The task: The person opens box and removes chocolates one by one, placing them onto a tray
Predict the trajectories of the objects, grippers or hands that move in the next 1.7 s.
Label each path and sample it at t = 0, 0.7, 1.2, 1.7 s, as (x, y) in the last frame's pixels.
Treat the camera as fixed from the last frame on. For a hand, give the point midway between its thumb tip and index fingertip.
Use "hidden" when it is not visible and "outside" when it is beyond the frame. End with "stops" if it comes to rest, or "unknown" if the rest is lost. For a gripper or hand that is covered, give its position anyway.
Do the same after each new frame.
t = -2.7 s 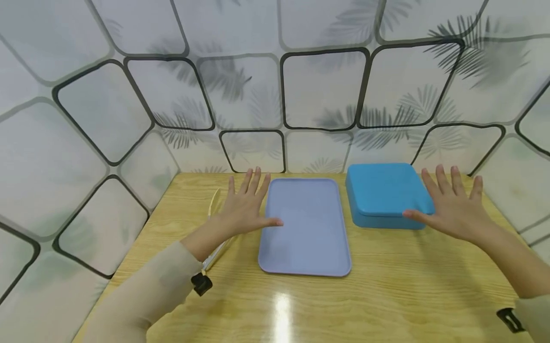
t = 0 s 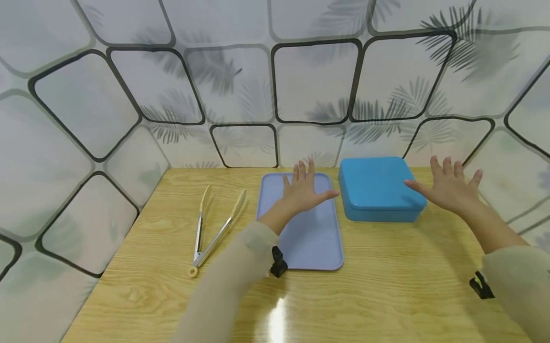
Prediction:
left hand: (323, 174) (334, 171) (339, 176) (346, 186)

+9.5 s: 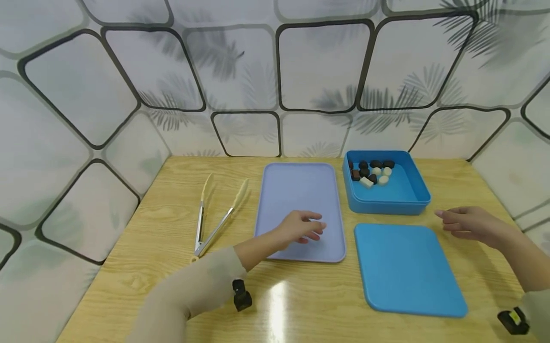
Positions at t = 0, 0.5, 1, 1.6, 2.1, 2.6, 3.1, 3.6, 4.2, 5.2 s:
metal tongs with cream tips: (215, 216) (215, 216) (215, 216) (215, 216) (215, 216) (216, 216) (217, 213) (218, 212) (228, 211) (252, 199)
left hand: (324, 221) (289, 200) (240, 182) (197, 195) (194, 214) (207, 217) (213, 215) (212, 215) (225, 214) (257, 204)
right hand: (441, 214) (437, 199) (436, 186) (421, 178) (416, 182) stops

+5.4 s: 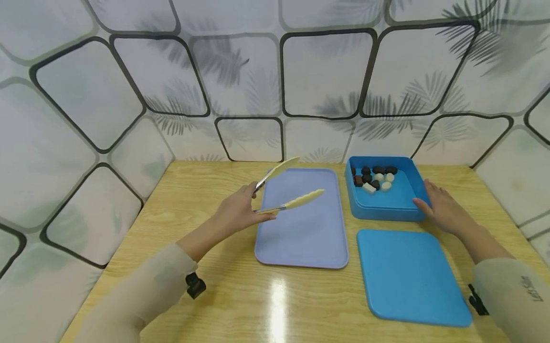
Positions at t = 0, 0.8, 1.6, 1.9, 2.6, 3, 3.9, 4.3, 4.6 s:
metal tongs with cream tips: (263, 199) (322, 189) (349, 181) (355, 183) (357, 185) (358, 189) (348, 179) (334, 174) (311, 173)
rectangular white chocolate: (369, 188) (369, 188) (369, 188) (369, 188) (369, 188) (372, 194) (376, 180) (366, 173) (347, 173)
left hand: (267, 203) (319, 192) (350, 189) (352, 194) (356, 191) (355, 193) (341, 189) (327, 184) (307, 181)

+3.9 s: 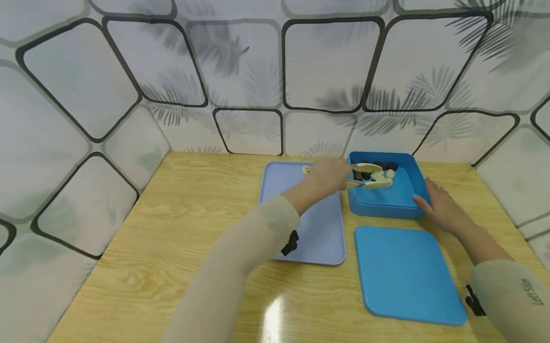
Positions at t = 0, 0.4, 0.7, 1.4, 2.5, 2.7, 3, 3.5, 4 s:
metal tongs with cream tips: (349, 175) (335, 170) (311, 169) (262, 176) (253, 176) (252, 174) (253, 174) (259, 173) (275, 171)
rectangular white chocolate: (377, 177) (367, 170) (348, 169) (293, 172) (278, 175) stops
left hand: (342, 186) (327, 180) (307, 176) (259, 187) (250, 185) (248, 186) (247, 188) (258, 175) (273, 176)

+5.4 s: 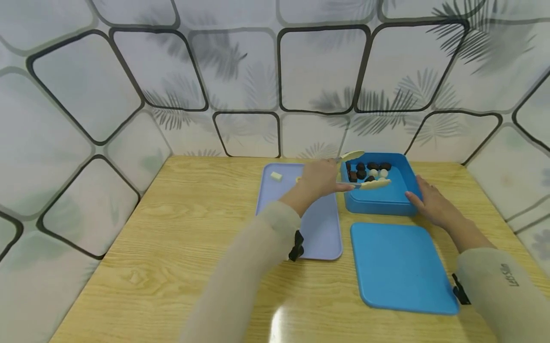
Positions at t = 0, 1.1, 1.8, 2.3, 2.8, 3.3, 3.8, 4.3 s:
metal tongs with cream tips: (345, 175) (366, 181) (366, 180) (368, 180) (365, 185) (362, 182) (356, 178) (349, 174)
left hand: (341, 179) (365, 195) (365, 188) (367, 191) (367, 195) (362, 191) (353, 189) (346, 183)

